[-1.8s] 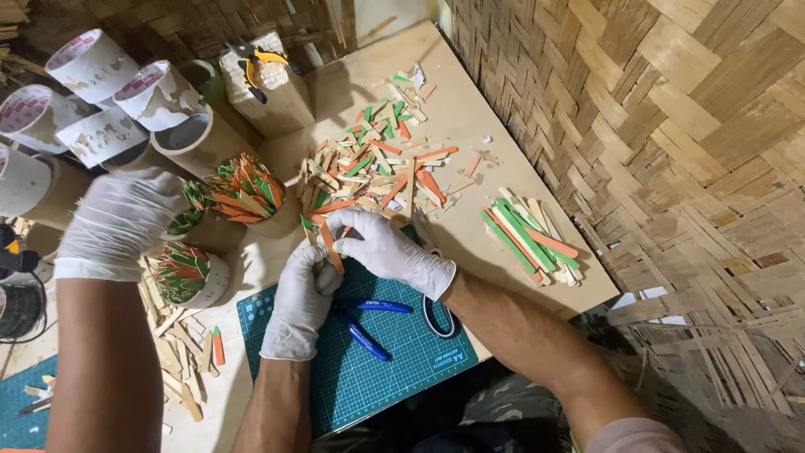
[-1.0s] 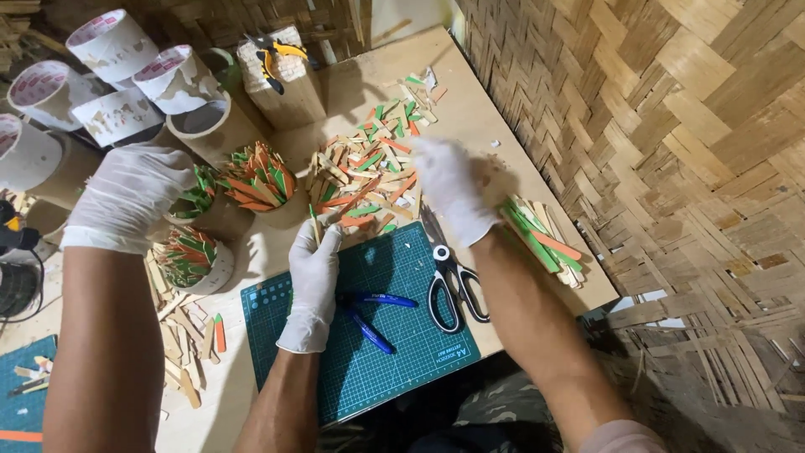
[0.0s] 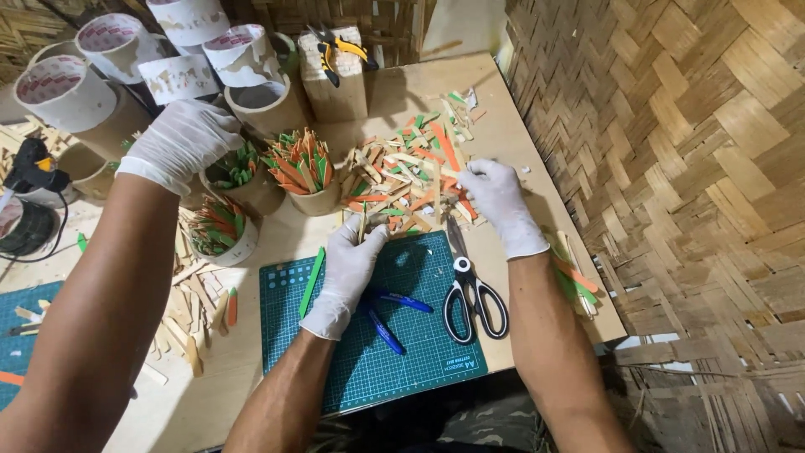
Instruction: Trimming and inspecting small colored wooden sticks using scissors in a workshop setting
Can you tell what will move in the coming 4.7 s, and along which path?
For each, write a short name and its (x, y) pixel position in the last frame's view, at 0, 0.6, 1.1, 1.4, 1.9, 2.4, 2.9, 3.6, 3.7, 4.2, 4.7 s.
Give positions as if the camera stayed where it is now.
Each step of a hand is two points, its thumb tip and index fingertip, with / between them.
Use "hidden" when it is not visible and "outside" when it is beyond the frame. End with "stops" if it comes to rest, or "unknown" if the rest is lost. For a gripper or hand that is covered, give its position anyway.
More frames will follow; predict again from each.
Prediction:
bunch of pointed colored wooden sticks: (362, 226) (353, 222) (347, 220) (346, 221) (346, 224) (369, 232) (364, 223) (354, 227) stops
plain wooden stick: (450, 174) (364, 197) (344, 192) (330, 190) (344, 197) hidden hidden hidden hidden hidden hidden
orange wooden stick: hidden hidden (385, 226) (362, 209) (455, 201) hidden hidden hidden hidden hidden hidden
long orange wooden stick: hidden hidden hidden hidden hidden hidden (389, 213) (379, 221) stops
green wooden stick: hidden hidden hidden hidden hidden hidden (402, 199) (387, 217) stops
left hand: (386, 228)/(388, 213) (381, 215)/(380, 201) (372, 212)/(373, 208) (365, 209)/(363, 199) (376, 215)/(368, 216) (407, 236)/(396, 233) (395, 225)/(390, 232) (391, 222)/(383, 216) (392, 223)/(383, 213) (385, 221)/(384, 215) (378, 232)/(376, 228)
right hand: (458, 178)/(460, 174) (388, 224)/(391, 226) (394, 217)/(391, 216) (392, 213)/(392, 198) (442, 178)/(448, 166) (422, 203)/(401, 192) (398, 196)/(407, 195) (376, 218)/(384, 208) (377, 216)/(384, 206) (383, 208)/(381, 207) (406, 204)/(394, 168)

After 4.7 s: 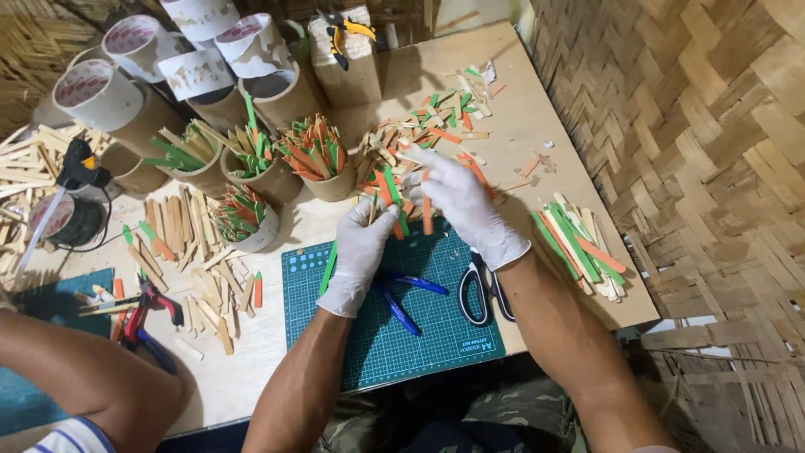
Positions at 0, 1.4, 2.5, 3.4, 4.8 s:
bunch of pointed colored wooden sticks: (372, 211) (383, 222) (390, 218) (398, 207) (313, 178)
long orange wooden stick: (390, 205) (428, 197) (436, 167) (423, 246) (418, 250)
green wooden stick: (395, 199) (439, 184) (444, 168) hidden hidden
left hand: (391, 214)/(390, 210) (384, 199)/(400, 195) (396, 203)/(407, 186) (413, 213)/(399, 204) (317, 189)/(333, 204)
right hand: (413, 184)/(399, 148) (428, 158)/(424, 169) (426, 171)/(429, 185) (399, 178)/(388, 198) (413, 116)/(432, 135)

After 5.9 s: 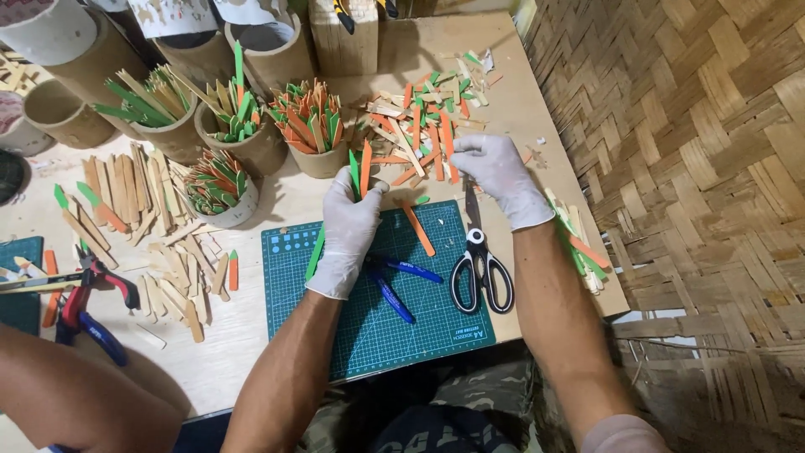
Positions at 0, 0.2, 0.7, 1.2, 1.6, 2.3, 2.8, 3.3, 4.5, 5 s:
bunch of pointed colored wooden sticks: (360, 174) (363, 175) (361, 178) (359, 177) (350, 176) (348, 175) (349, 176) (344, 182) (368, 191) (371, 191)
pointed orange wooden stick: (449, 148) (426, 166) (390, 196) (391, 196) (383, 193) (385, 192) (382, 193) (390, 200) hidden hidden
left hand: (383, 182)/(377, 170) (394, 181)/(386, 169) (395, 187)/(386, 193) (394, 184)/(387, 181) (383, 177)/(378, 183) (379, 180)/(377, 185) (383, 181)/(376, 190) (381, 182)/(382, 180) (398, 180)/(396, 191) (398, 181)/(399, 195)
right hand: (452, 161)/(447, 146) (431, 171)/(423, 166) (398, 200)/(397, 205) (391, 194)/(391, 205) (394, 188)/(393, 201) (396, 174)/(387, 191) (388, 180)/(386, 197) (397, 179)/(378, 197) (397, 192)/(398, 194) (398, 198)/(401, 195)

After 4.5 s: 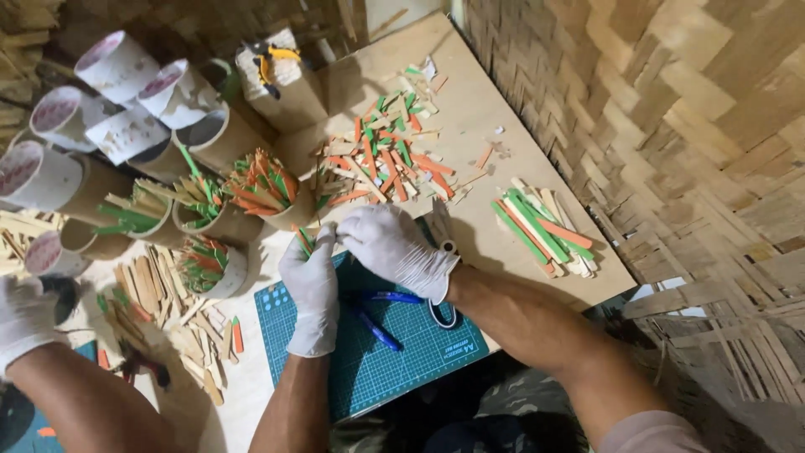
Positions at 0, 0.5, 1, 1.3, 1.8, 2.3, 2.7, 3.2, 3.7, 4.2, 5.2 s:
bunch of pointed colored wooden sticks: (306, 240) (314, 238) (306, 237) (281, 241) (298, 236) (300, 239) (289, 241) (298, 237) (297, 233) (298, 239) (296, 231)
left hand: (333, 221)/(334, 233) (340, 221)/(342, 233) (333, 222)/(335, 239) (309, 223)/(314, 236) (320, 228)/(326, 238) (325, 222)/(330, 235) (316, 221)/(323, 230) (322, 222)/(331, 218) (318, 220)/(327, 224) (315, 220)/(334, 214) (314, 224)/(310, 214)
right hand: (337, 232)/(337, 235) (353, 233)/(354, 229) (343, 235)/(342, 236) (326, 239)/(325, 227) (333, 238)/(332, 238) (342, 234)/(336, 235) (358, 205)/(352, 205) (431, 168)/(431, 158) (410, 183)/(408, 174) (398, 172)/(399, 164) (381, 174)/(395, 159)

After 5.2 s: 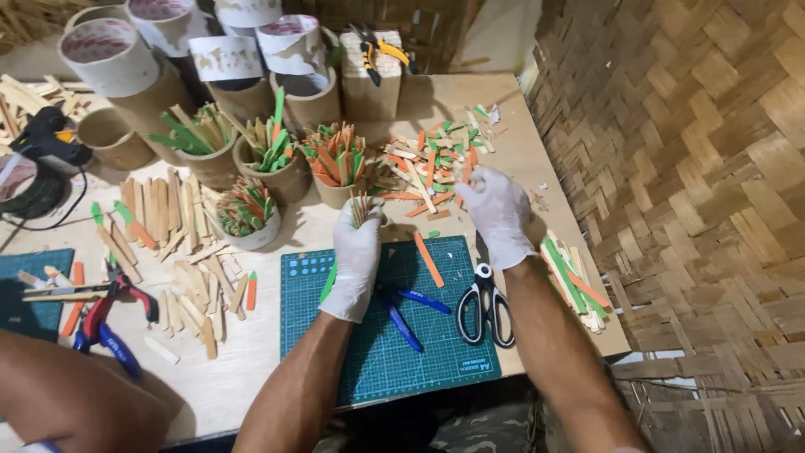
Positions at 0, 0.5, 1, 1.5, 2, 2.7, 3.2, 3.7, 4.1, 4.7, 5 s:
bunch of pointed colored wooden sticks: (360, 210) (358, 210) (367, 215) (375, 216) (377, 223) (377, 219) (381, 219) (374, 224) (369, 225) (378, 221) (381, 223)
thin plain wooden stick: hidden (423, 180) (402, 200) (420, 210) (420, 212) (419, 216) hidden hidden hidden (416, 219) (415, 218)
left hand: (379, 210)/(380, 199) (387, 204)/(386, 199) (395, 202)/(393, 191) (405, 201)/(400, 207) (402, 213)/(397, 224) (413, 199)/(406, 212) (406, 201)/(412, 209) (391, 209)/(398, 224) (387, 208)/(395, 224) (400, 202)/(407, 204) (409, 200)/(412, 214)
right hand: (455, 187)/(469, 179) (426, 208)/(430, 204) (416, 225)/(413, 216) (412, 217)/(415, 201) (420, 217)/(416, 204) (406, 217)/(411, 209) (404, 221)/(409, 216) (410, 221)/(414, 229) (402, 223)/(409, 232) (407, 217)/(409, 213) (420, 209)/(418, 214)

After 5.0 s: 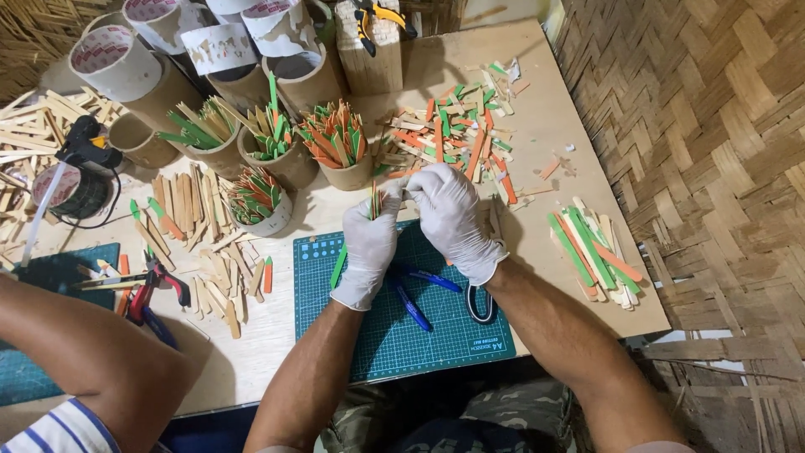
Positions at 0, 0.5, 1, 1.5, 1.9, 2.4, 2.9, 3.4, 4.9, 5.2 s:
bunch of pointed colored wooden sticks: (375, 201) (361, 206) (360, 200) (376, 203) (384, 207) (380, 200) (392, 210) (373, 200) (387, 208) (373, 197)
thin plain wooden stick: (410, 194) (407, 192) (405, 191) (403, 182) (402, 176) (408, 174) (415, 176) (409, 181) (414, 181) (402, 174)
left hand: (403, 175)/(406, 190) (382, 194)/(388, 206) (386, 177)/(396, 180) (407, 180)/(408, 196) (419, 197)/(416, 187) (412, 198)/(413, 196) (423, 208)/(424, 196) (411, 211)/(412, 198) (411, 208)/(417, 196) (404, 195)/(406, 198)
right hand: (413, 184)/(411, 190) (395, 200)/(398, 210) (401, 200)/(404, 182) (413, 194)/(410, 191) (414, 190)/(409, 187) (421, 185)/(411, 180) (416, 196)/(414, 191) (420, 185)/(419, 186) (451, 160)/(453, 170) (474, 151)/(482, 153)

